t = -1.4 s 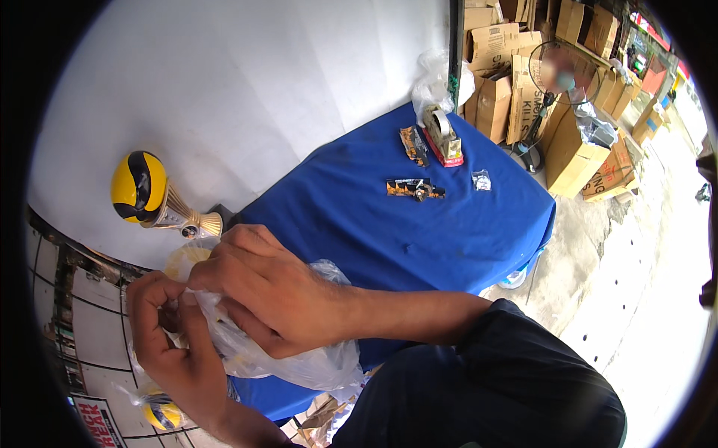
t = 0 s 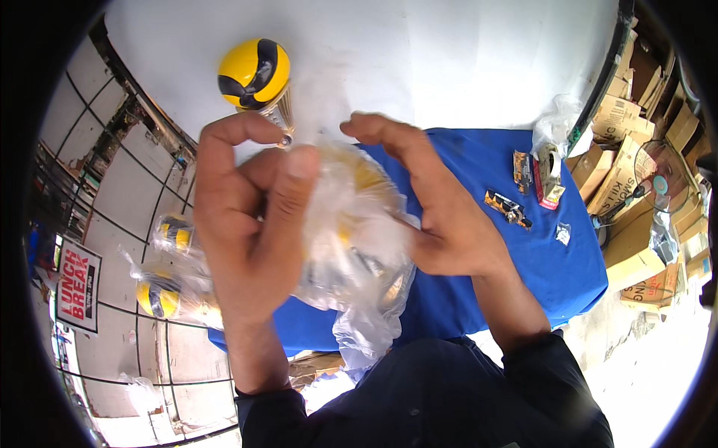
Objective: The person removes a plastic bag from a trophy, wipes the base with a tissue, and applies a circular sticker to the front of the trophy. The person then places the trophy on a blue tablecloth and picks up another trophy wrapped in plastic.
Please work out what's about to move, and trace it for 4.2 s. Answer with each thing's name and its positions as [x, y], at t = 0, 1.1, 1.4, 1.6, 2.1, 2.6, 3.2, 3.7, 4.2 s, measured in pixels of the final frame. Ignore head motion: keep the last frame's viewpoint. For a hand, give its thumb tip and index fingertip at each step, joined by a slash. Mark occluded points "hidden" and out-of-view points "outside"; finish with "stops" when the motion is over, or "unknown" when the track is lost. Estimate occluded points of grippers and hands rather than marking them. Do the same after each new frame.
gold and silver trophy with yellow-black volleyball: [348, 218] [348, 218] [348, 218] [348, 218] [337, 235] [394, 205] [409, 241] [439, 207] [435, 220]
clear plastic bag: [350, 258] [369, 265] [391, 310] [362, 311] [362, 307] [382, 301] [408, 326] [305, 352] [318, 321]
left hand: [294, 130]/[261, 115] [340, 316]/[337, 309] [341, 322]/[337, 320] [307, 313]/[298, 308] [400, 319]/[363, 288] [330, 327]/[329, 312] [378, 356]/[372, 342] [246, 401]/[246, 388] [323, 372]/[299, 338]
right hand: [356, 227]/[358, 191] [433, 259]/[436, 237] [433, 305]/[439, 293] [448, 251]/[448, 234] [354, 289]/[350, 253] [469, 170]/[445, 143] [466, 205]/[466, 177] [447, 156]/[446, 160] [412, 193]/[458, 177]

